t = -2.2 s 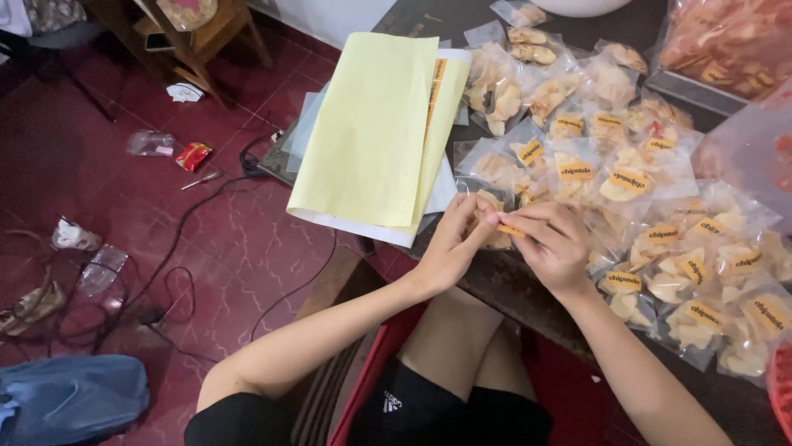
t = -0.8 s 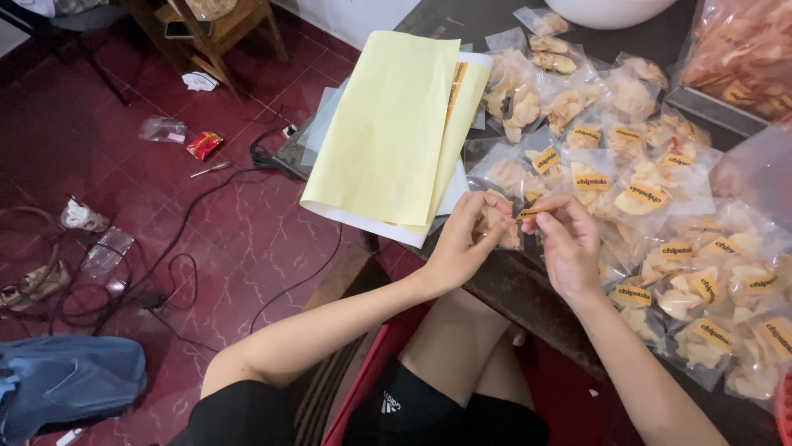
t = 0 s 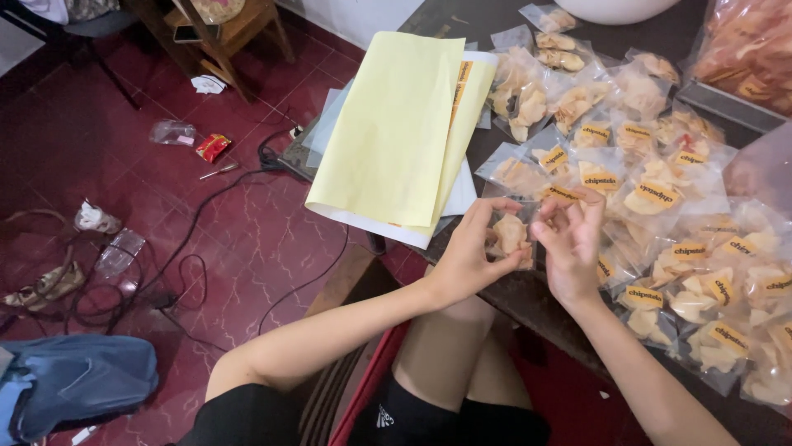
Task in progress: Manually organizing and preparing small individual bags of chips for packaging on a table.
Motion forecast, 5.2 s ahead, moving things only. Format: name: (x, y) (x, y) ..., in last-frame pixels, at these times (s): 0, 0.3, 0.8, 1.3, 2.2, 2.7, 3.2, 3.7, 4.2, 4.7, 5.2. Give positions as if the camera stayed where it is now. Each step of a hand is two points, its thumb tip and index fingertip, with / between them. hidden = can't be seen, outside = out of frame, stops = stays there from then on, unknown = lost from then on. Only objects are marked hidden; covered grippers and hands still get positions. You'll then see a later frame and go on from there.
yellow chipstela sticker: (561, 196) (553, 200) (555, 196) (547, 200) (541, 199) (536, 202) (537, 201) (538, 200) (545, 199) (537, 213) (543, 217)
left hand: (523, 253)/(519, 209) (526, 254)/(516, 204) (522, 271)/(523, 218) (532, 260)/(516, 194) (533, 257)/(517, 187) (521, 248)/(506, 182) (516, 242)/(507, 187) (521, 242)/(494, 165) (531, 246)/(507, 170) (531, 242)/(531, 192) (530, 243)/(526, 204)
right hand: (536, 223)/(574, 192) (531, 227)/(568, 195) (535, 221)/(565, 193) (519, 228)/(557, 198) (518, 226)/(548, 197) (512, 234)/(543, 198) (519, 229)/(546, 195) (520, 228)/(546, 195) (535, 221)/(553, 194) (545, 212)/(544, 210) (540, 215)/(547, 213)

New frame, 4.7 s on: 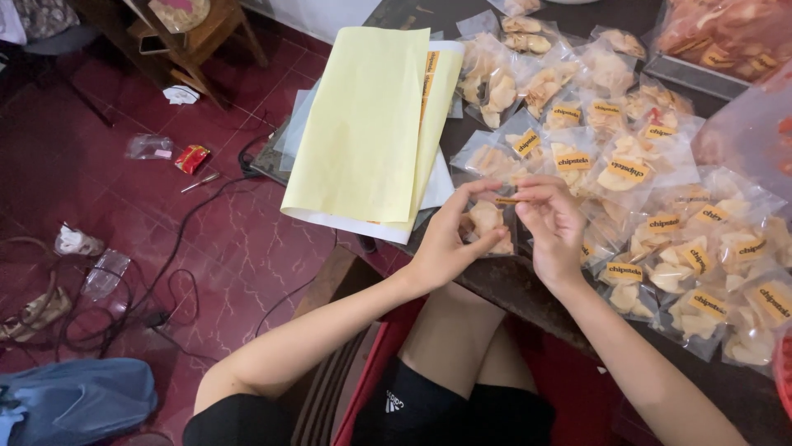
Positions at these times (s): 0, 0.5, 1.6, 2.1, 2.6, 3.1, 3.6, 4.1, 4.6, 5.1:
yellow chipstela sticker: (509, 199) (516, 202) (528, 198) (519, 203) (510, 207) (502, 211) (498, 214) (498, 212) (509, 194) (506, 208)
left hand: (505, 228)/(500, 178) (504, 229)/(497, 190) (501, 234)/(500, 207) (495, 234)/(499, 199) (496, 235)/(501, 198) (492, 226)/(496, 185) (494, 228)/(496, 187) (492, 230)/(495, 186) (495, 226)/(486, 174) (497, 228)/(497, 189)
right hand: (517, 197)/(516, 195) (512, 201)/(519, 198) (526, 197)/(542, 192) (501, 219)/(506, 214) (499, 220)/(501, 213) (499, 216)/(502, 205) (501, 215)/(502, 206) (501, 213)/(498, 208) (509, 210)/(512, 191) (503, 208)/(513, 204)

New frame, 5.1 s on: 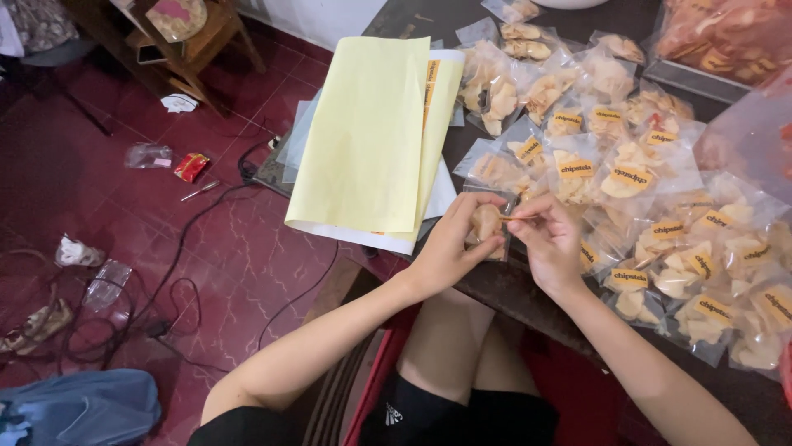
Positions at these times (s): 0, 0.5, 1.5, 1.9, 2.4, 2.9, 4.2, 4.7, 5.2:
yellow chipstela sticker: (511, 218) (525, 210) (497, 219) (495, 224) (495, 222) (504, 214) (496, 218) stops
left hand: (503, 239)/(502, 200) (506, 239)/(499, 198) (509, 239)/(500, 198) (506, 244)/(505, 196) (507, 244)/(505, 196) (502, 232)/(501, 197) (499, 228)/(503, 192) stops
right hand: (508, 218)/(518, 214) (514, 215)/(528, 207) (498, 231)/(501, 203) (501, 234)/(507, 202) (497, 237)/(499, 212) (502, 230)/(503, 206) (504, 224)/(513, 187) (504, 225)/(509, 192) (500, 228)/(508, 192)

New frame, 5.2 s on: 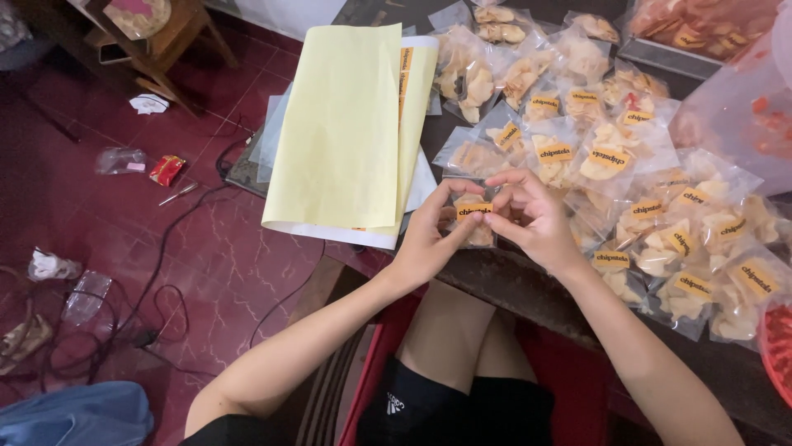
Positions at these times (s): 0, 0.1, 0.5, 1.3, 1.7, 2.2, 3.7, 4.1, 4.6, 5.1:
left hand: (479, 213)/(481, 191) (478, 210)/(482, 191) (477, 207)/(474, 176) (467, 207)/(432, 154) (470, 211)/(436, 161) (480, 212)/(467, 174) (473, 208)/(475, 189) (486, 212)/(484, 182) (484, 223)/(478, 201) (481, 214)/(479, 191)
right hand: (481, 218)/(488, 181) (481, 219)/(488, 181) (480, 216)/(486, 180) (482, 217)/(498, 179) (489, 217)/(502, 176) (483, 215)/(483, 192) (480, 225)/(478, 196) (485, 213)/(480, 193) (489, 208)/(479, 196) (473, 230)/(468, 195)

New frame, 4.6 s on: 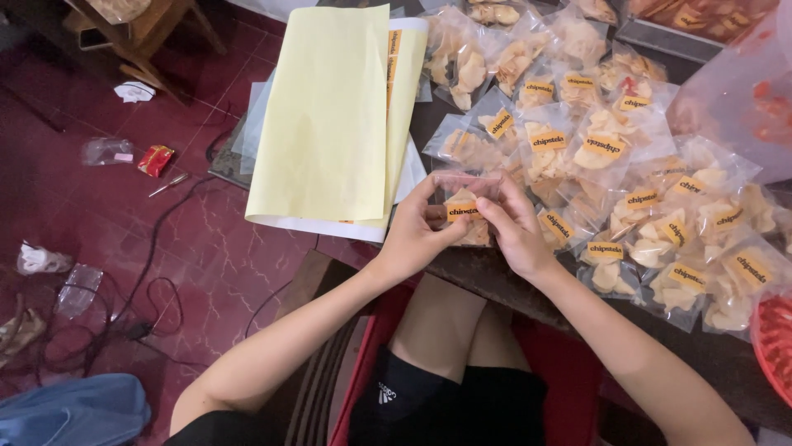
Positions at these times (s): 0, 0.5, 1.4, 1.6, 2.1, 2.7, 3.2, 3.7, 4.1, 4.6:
right hand: (479, 200)/(469, 187) (462, 223)/(457, 187) (481, 203)/(470, 191) (484, 202)/(471, 187) (481, 201)/(469, 188) (476, 212)/(468, 187) (466, 225)/(463, 195) (471, 214)/(463, 200) (478, 209)/(469, 203) (477, 205)/(469, 200)

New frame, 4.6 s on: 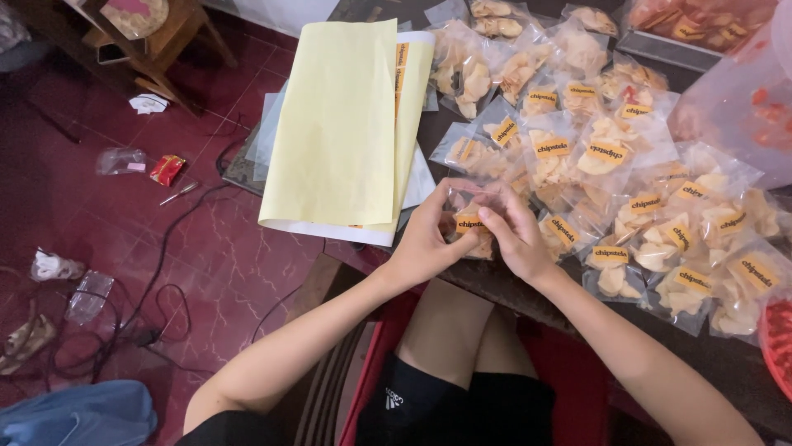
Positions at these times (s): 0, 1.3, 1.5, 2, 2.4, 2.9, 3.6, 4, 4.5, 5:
left hand: (476, 231)/(479, 195) (461, 205)/(472, 199) (466, 208)/(472, 197) (476, 217)/(478, 196) (479, 222)/(477, 196) (475, 228)/(478, 199) (474, 217)/(480, 197) (470, 212)/(474, 203) (471, 205)/(477, 198) (476, 228)/(477, 194)
right hand: (483, 210)/(475, 204) (476, 239)/(472, 204) (479, 233)/(471, 203) (482, 225)/(475, 208) (481, 225)/(474, 209) (482, 210)/(473, 206) (480, 220)/(480, 217) (475, 233)/(471, 191) (480, 220)/(476, 201) (486, 211)/(473, 198)

